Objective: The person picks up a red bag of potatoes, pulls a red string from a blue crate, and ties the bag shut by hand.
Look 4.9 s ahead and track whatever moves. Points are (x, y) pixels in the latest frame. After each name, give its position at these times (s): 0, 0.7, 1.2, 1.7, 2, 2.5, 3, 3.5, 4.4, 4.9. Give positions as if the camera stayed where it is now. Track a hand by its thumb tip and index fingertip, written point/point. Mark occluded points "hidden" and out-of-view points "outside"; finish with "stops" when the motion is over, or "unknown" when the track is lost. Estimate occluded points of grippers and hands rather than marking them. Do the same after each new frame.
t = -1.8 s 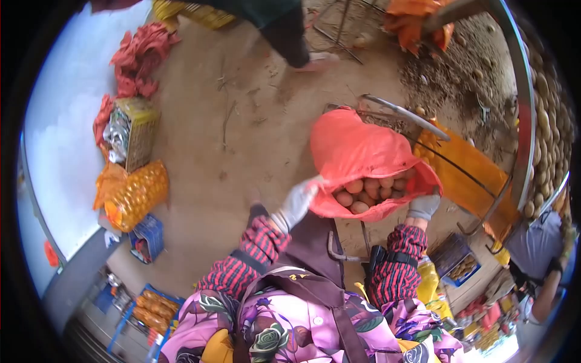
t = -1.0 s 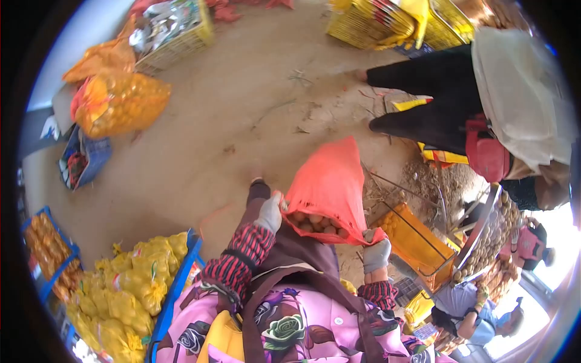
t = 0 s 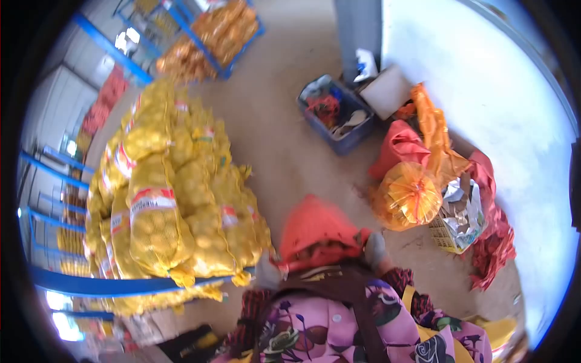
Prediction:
red bag of potatoes: (316, 236) (270, 105) (269, 86) (265, 108) (257, 99) (269, 102) (284, 102) (287, 102) (275, 102) (275, 102)
red string: hidden hidden hidden hidden hidden hidden hidden (316, 100) (317, 55) (317, 25)
left hand: (277, 256)/(276, 261) (250, 143)/(255, 145) (250, 127)/(256, 126) (275, 134)/(269, 140) (278, 143)/(272, 146) (280, 125)/(279, 126) (286, 124)/(285, 127) (285, 119)/(283, 122) (269, 130)/(267, 133) (266, 94)/(268, 96)
right hand: (361, 239)/(359, 245) (316, 118)/(316, 119) (309, 92)/(304, 93) (282, 110)/(273, 107) (269, 94)/(267, 93) (288, 124)/(289, 123) (320, 98)/(320, 99) (314, 101)/(320, 102) (327, 44)/(327, 45) (312, 13)/(312, 15)

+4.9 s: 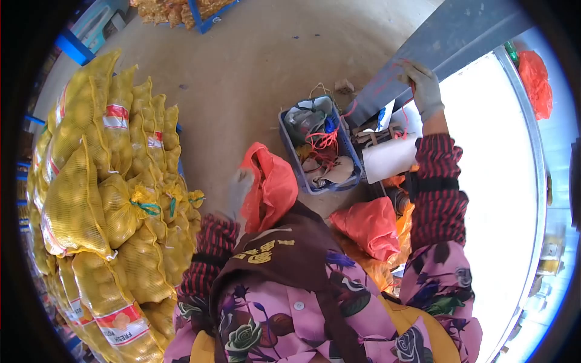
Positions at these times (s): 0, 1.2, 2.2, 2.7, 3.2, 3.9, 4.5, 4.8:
red string: (392, 94) (336, 21) (271, 33) (262, 36) (239, 51) (255, 98) (280, 166) (269, 175)
left hand: (252, 173)/(253, 170) outside outside (218, 11)/(233, 8) (193, 53)/(210, 44) (247, 93)/(251, 94) (270, 146)/(270, 148) (269, 169)/(268, 173)
right hand: (400, 68)/(394, 67) (333, 62)/(325, 61) (333, 22)/outside (271, 51)/(274, 26) (266, 55)/(265, 52) (274, 109)/(273, 118) (308, 163)/(309, 136) (270, 186)/(272, 156)

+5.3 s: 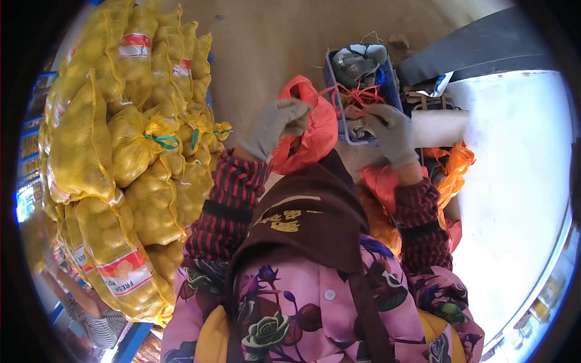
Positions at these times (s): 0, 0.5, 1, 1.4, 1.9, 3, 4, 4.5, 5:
red bag of potatoes: (310, 125) (304, 114) (307, 111) (307, 114) (310, 110) stops
red string: (347, 95) (405, 133) (349, 125) (335, 126) (331, 123) (333, 127) (330, 125) (326, 119) (326, 123)
left hand: (306, 112)/(311, 115) (318, 126)/(312, 126) (327, 127)/(319, 126) (318, 133)/(318, 134) (322, 130)/(326, 130) (325, 122)/(330, 125) (316, 120)/(321, 122) (325, 126)/(323, 124) (321, 124)/(320, 123)
right hand: (375, 118)/(374, 112) (398, 140)/(398, 137) (354, 131)/(354, 130) (336, 130)/(335, 131) (335, 125)/(333, 126) (336, 130)/(335, 129) (335, 126)/(333, 128) (328, 121)/(326, 122) (326, 124)/(323, 123)

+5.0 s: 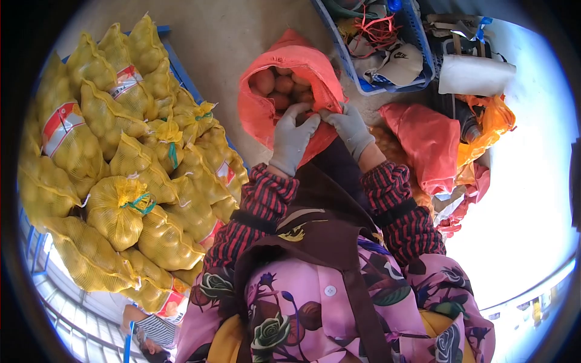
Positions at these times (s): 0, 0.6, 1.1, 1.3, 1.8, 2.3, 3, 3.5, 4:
red bag of potatoes: (290, 91) (280, 103) (277, 103) (277, 105) (271, 108) (272, 111) (275, 106) stops
red string: (320, 111) (280, 144) (274, 133) (268, 137) (258, 148) stops
left hand: (313, 116)/(311, 112) (275, 147)/(269, 139) (270, 134)/(257, 126) (255, 137)/(258, 129) (246, 138)/(258, 128) (239, 138)/(247, 131) (254, 143)/(261, 137) (258, 145)/(266, 146) (252, 138)/(261, 136)
right hand: (320, 113)/(316, 110) (293, 148)/(287, 137) (292, 135)/(287, 130) (287, 131)/(281, 126) (268, 146)/(260, 137) (275, 146)/(267, 142) (268, 141)/(257, 131) (273, 144)/(264, 137) (269, 149)/(261, 136)

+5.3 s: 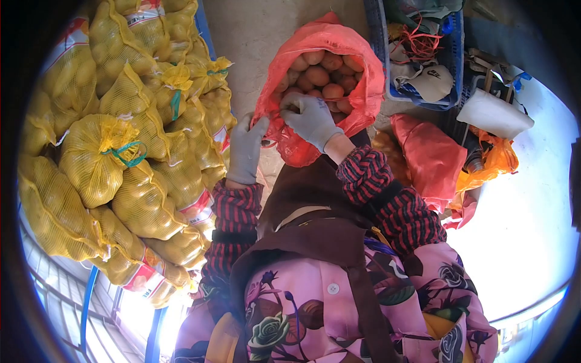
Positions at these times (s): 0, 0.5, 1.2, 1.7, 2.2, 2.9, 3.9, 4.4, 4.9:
red string: (272, 136) (273, 139) (267, 127) (273, 125) (265, 112) (270, 114) (273, 117) (271, 124) (313, 109)
left hand: (266, 117)/(268, 115) (263, 120)/(265, 118) (290, 134)/(286, 127) (265, 118)/(268, 120) (266, 118)/(270, 121) (262, 110)/(266, 113) (252, 113)/(262, 113) (266, 113)/(268, 112) (265, 115)/(265, 115)
right hand: (285, 111)/(285, 110) (280, 115)/(281, 112) (275, 117)/(276, 119) (276, 115)/(284, 115) (271, 112)/(276, 114) (275, 112)/(281, 115) (281, 111)/(286, 115) (275, 117)/(280, 117) (389, 84)/(382, 90)

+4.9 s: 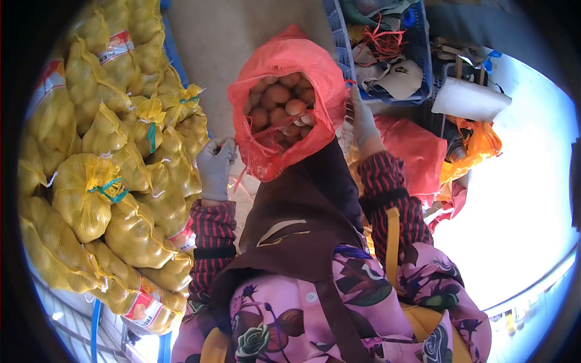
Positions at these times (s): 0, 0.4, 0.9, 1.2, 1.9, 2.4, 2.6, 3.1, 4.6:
red string: (277, 127) (350, 103) (316, 122) (298, 130) (328, 136) (338, 114) (321, 93) (301, 127) (293, 117)
left hand: (232, 140)/(231, 140) (225, 150)/(225, 147) (211, 156)/(211, 154) (194, 168)/(193, 166) (209, 178)/(221, 159) (310, 138)/(312, 130) (305, 130)/(299, 128) (289, 149)/(289, 149) (321, 114)/(331, 140)
right hand: (351, 90)/(346, 96) (383, 85)/(378, 84) (363, 105)/(352, 108) (334, 125)/(327, 129) (354, 117)/(349, 123) (338, 137)/(337, 117) (302, 147)/(307, 123) (323, 112)/(315, 108) (311, 110)/(303, 105)

